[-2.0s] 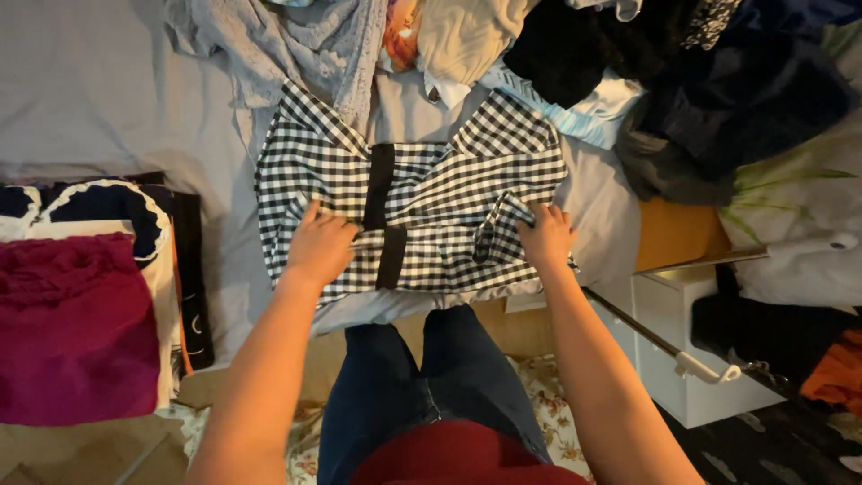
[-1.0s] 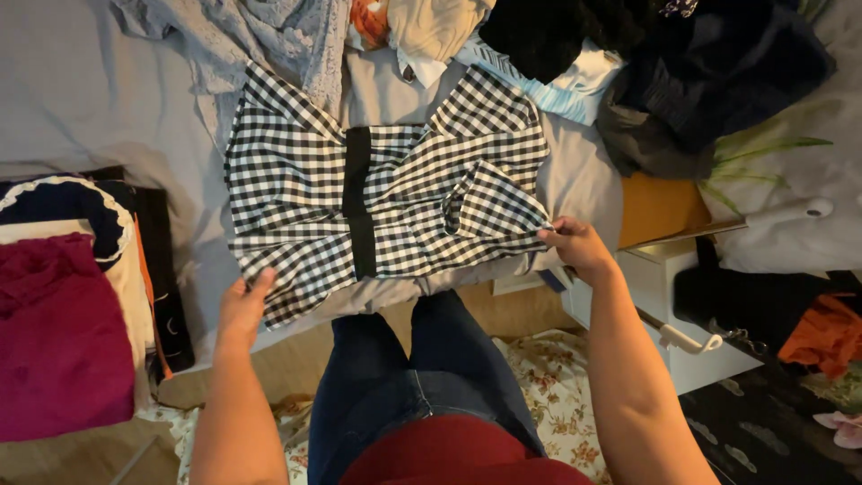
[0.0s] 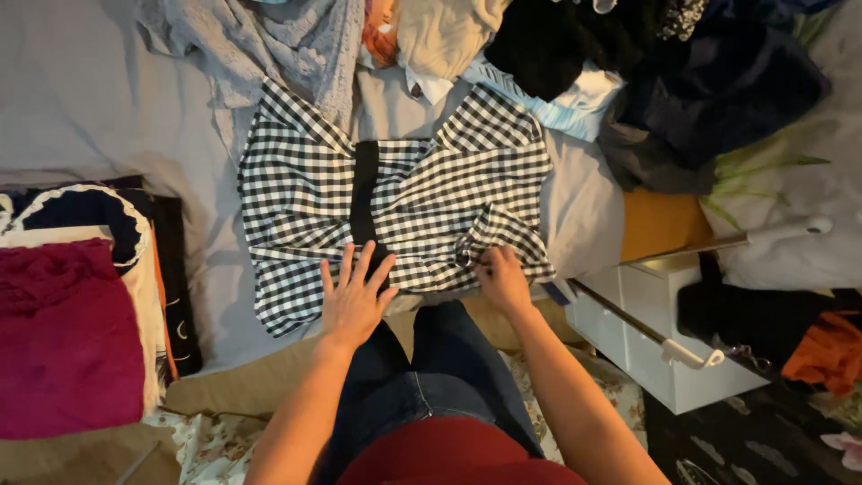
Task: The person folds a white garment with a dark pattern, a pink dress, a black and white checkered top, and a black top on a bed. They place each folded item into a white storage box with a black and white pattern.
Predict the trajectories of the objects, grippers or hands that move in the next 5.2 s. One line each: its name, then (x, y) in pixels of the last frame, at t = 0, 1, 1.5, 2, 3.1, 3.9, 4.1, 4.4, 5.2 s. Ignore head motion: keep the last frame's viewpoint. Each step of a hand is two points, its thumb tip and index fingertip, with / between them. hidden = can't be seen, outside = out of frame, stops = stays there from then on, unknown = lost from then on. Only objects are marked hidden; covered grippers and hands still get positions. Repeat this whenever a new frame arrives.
black and white checkered top: (393, 209) (404, 205) (402, 210) (400, 232) (435, 231) (488, 214) (479, 214) (493, 214) (502, 215)
left hand: (392, 289)/(389, 256) (285, 135)/(277, 128) (290, 177)/(287, 170) (293, 269)/(296, 262) (339, 245)/(338, 239) (422, 214)/(405, 181) (413, 210)/(384, 193) (427, 221)/(401, 216) (464, 228)/(436, 213)
right hand: (476, 267)/(485, 259) (535, 128)/(544, 124) (549, 156)/(549, 144) (545, 206)/(544, 200) (445, 220)/(453, 194) (554, 213)/(540, 210) (533, 233)/(540, 221) (566, 227)/(581, 215) (569, 187)/(536, 203)

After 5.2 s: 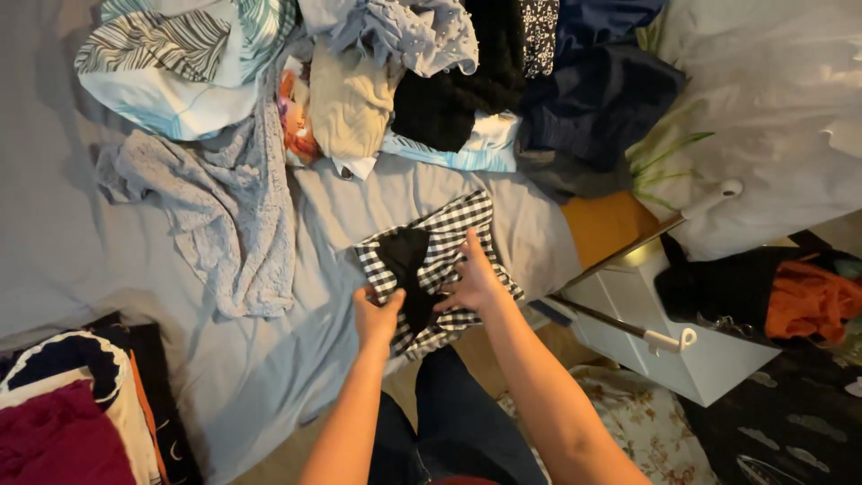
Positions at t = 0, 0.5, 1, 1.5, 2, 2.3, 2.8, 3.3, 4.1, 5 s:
black and white checkered top: (431, 269) (423, 263) (394, 278) (401, 290) (396, 295) (394, 285) (392, 331) (396, 417) outside outside
left hand: (401, 293)/(374, 288) (444, 315)/(449, 269) (416, 366)/(412, 322) (354, 308)/(347, 317) (355, 337)/(354, 337) (366, 325)/(343, 322) (349, 358)/(360, 349) (355, 452)/(368, 441) outside outside
right hand: (473, 228)/(460, 247) (475, 230)/(443, 225) (471, 270)/(450, 276) (444, 273)/(454, 271) (446, 278)/(452, 276) (445, 277)/(458, 265) (432, 332)/(419, 336) (448, 432)/(429, 425) outside outside

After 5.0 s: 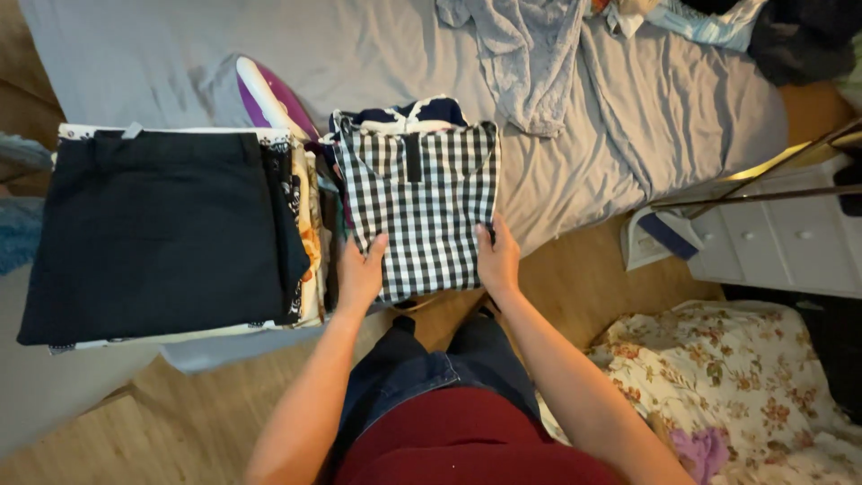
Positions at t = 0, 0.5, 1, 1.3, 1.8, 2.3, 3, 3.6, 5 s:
black and white checkered top: (420, 213) (421, 203) (482, 127) stops
black knit top: outside outside outside outside outside outside outside outside (746, 68)
left hand: (383, 236)/(372, 224) (429, 185)/(413, 150) (421, 178)/(407, 145) (419, 179)/(405, 149) (432, 168)/(416, 139) (643, 189)/(639, 157) (769, 47)/(778, 11) (787, 5)/outside outside
right hand: (480, 225)/(490, 210) (446, 206)/(463, 168) (427, 190)/(428, 153) (427, 192)/(427, 155) (505, 192)/(509, 152) (712, 175)/(702, 159) (794, 69)/(784, 67) outside outside

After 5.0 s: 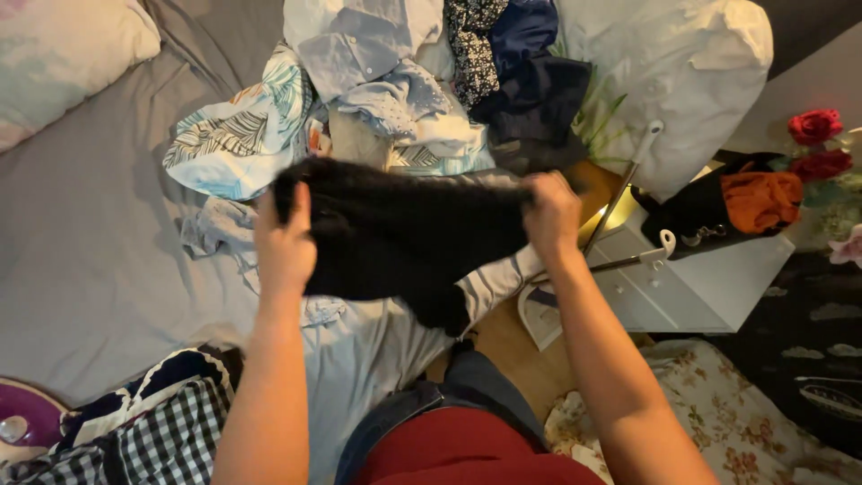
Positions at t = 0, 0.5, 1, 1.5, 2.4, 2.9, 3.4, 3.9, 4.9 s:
black knit top: (411, 236) (371, 261) (381, 275) (384, 296) (385, 297) (379, 295) (399, 177) (378, 229) (373, 257)
left hand: (308, 190)/(304, 187) (284, 338)/(294, 311) (326, 312)/(318, 305) (284, 292)/(259, 300) (296, 296)/(287, 308) (258, 291)/(234, 270) (205, 223)/(196, 215) (287, 315)/(283, 303) (309, 253)/(298, 242)
right hand: (526, 201)/(525, 193) (505, 307)/(496, 297) (476, 264)/(471, 258) (452, 195)/(462, 191) (466, 205)/(471, 200) (497, 192)/(500, 179) (579, 84)/(591, 69) (511, 231)/(520, 225) (431, 227)/(428, 204)

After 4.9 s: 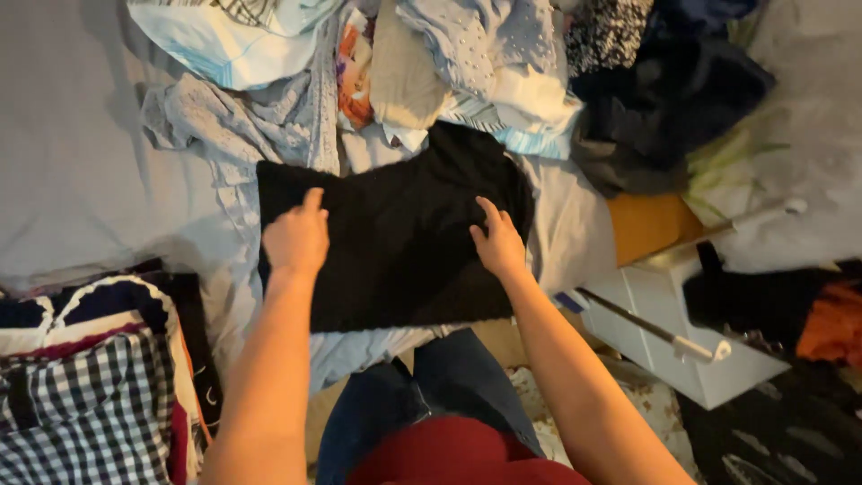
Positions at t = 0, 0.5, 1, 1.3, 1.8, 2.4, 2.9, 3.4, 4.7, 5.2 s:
black knit top: (397, 242) (391, 246) (395, 240) (388, 230) (387, 227) (386, 233) (395, 240) (392, 249) (419, 269) (415, 278)
left hand: (325, 213)/(316, 194) (287, 188)/(264, 188) (272, 172)/(256, 170) (422, 214)/(411, 208) (448, 255)/(446, 259) (435, 278)/(442, 283) (314, 208)/(311, 180) (299, 203)/(292, 176) (409, 281)/(407, 256) (484, 283)/(467, 262)
right hand: (474, 228)/(482, 200) (468, 232)/(476, 189) (483, 211)/(495, 201) (493, 216)/(504, 204) (509, 291)/(489, 279) (512, 290)/(498, 281) (497, 174)/(506, 165) (473, 164)/(489, 159) (520, 292)/(509, 279) (517, 276)/(507, 253)

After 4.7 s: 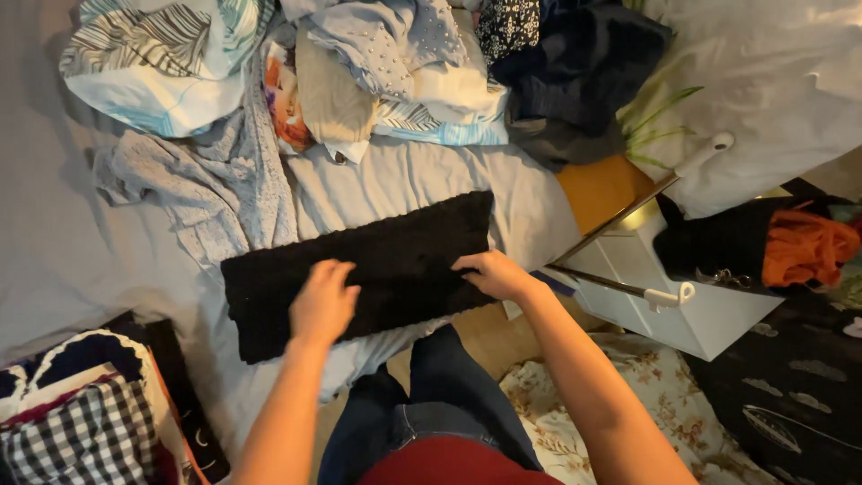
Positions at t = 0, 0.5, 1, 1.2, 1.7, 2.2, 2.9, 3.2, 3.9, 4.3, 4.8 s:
black knit top: (364, 276) (361, 286) (366, 279) (354, 287) (354, 286) (414, 256) (416, 259) (422, 254) (431, 208) (406, 233) (403, 253)
left hand: (355, 290)/(349, 266) (431, 277)/(413, 261) (345, 255)/(314, 239) (258, 298)/(201, 309) (252, 305)/(240, 309) (418, 299)/(411, 274) (370, 267)/(356, 267) (385, 259)/(365, 265) (451, 255)/(458, 217) (427, 317)/(435, 298) (373, 275)/(361, 272)
right hand: (467, 279)/(455, 269) (458, 264)/(443, 244) (436, 253)/(443, 221) (389, 303)/(387, 267) (377, 304)/(378, 268) (437, 259)/(442, 248) (481, 258)/(493, 236) (464, 243)/(461, 246) (484, 168)/(431, 167) (484, 223)/(459, 232) (439, 269)/(448, 245)

